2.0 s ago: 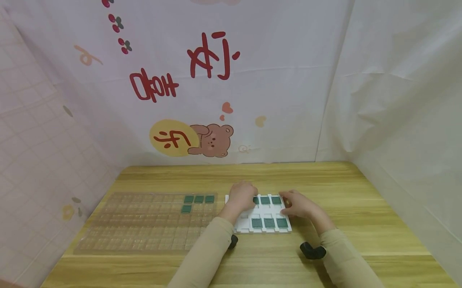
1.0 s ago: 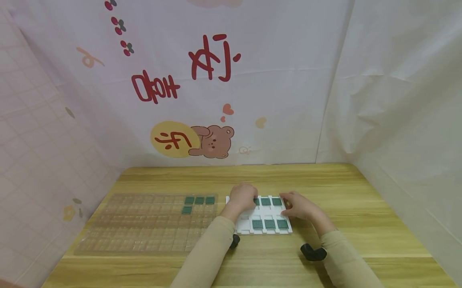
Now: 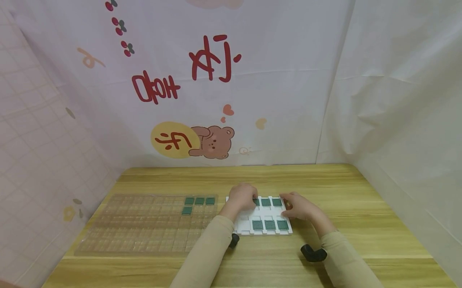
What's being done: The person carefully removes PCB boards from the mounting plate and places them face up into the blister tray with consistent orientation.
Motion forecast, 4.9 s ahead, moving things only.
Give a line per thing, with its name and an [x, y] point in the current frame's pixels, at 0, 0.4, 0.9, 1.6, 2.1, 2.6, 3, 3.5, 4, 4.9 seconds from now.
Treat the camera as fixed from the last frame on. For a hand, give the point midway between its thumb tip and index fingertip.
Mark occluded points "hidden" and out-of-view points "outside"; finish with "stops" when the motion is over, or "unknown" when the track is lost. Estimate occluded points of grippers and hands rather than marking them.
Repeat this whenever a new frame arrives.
small green square PCB: [256, 202] [258, 201] [261, 198] [265, 194] [263, 195] [255, 196] [246, 196] [233, 196] [222, 197] [206, 199]
left hand: [254, 204] [257, 202] [262, 200] [266, 196] [265, 197] [257, 198] [248, 198] [234, 198] [223, 199] [209, 202]

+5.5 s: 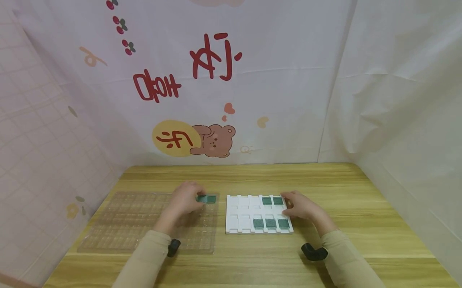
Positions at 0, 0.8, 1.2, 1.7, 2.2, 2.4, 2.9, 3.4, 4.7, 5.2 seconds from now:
small green square PCB: [202, 199] [200, 206] stops
left hand: [203, 201] [199, 208] [199, 209] [199, 209] [199, 208] [200, 205] [203, 202] [206, 201] [238, 206] [250, 210]

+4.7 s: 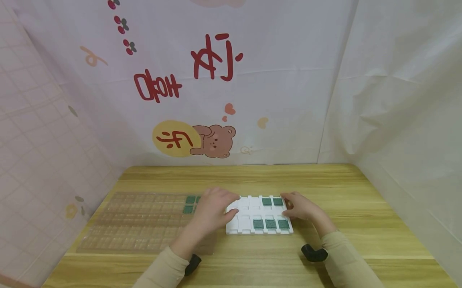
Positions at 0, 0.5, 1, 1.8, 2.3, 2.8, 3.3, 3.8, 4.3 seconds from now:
left hand: [238, 206] [250, 211] [259, 215] [261, 224] [259, 227] [256, 227] stops

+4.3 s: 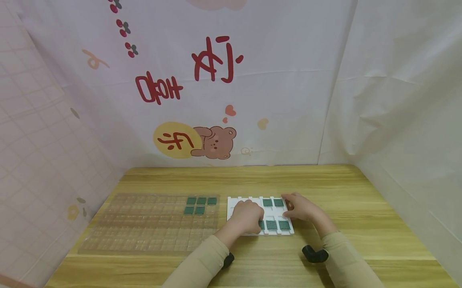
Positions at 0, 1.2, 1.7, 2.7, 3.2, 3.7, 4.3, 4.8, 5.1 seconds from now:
small green square PCB: [261, 225] [261, 221] [260, 218] [258, 211] [250, 208] [240, 206] [225, 204] [215, 202] [211, 202]
left hand: [256, 228] [260, 224] [261, 221] [260, 213] [251, 210] [241, 208] [226, 206] [216, 204] [212, 204]

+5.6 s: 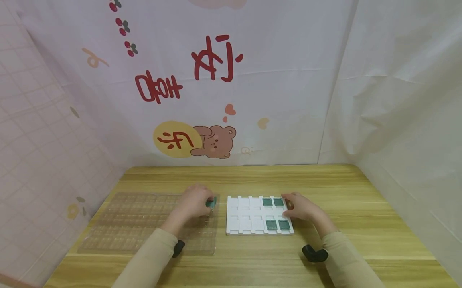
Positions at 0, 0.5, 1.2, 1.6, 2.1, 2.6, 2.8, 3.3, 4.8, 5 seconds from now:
left hand: [209, 208] [210, 210] [210, 211] [210, 212] [210, 212] [212, 210] [214, 209] [224, 204] [250, 199] [255, 200]

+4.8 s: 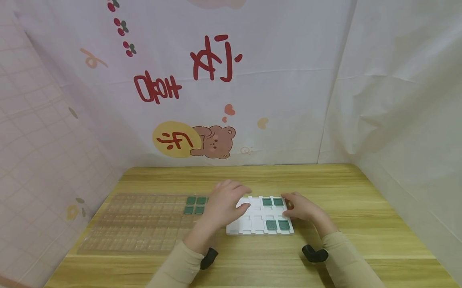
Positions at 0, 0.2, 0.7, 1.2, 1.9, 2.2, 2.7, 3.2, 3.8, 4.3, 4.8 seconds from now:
left hand: [250, 200] [255, 200] [264, 198] [270, 198] [273, 201] [272, 203] [272, 204] [272, 205] [271, 203] [268, 204] [267, 205]

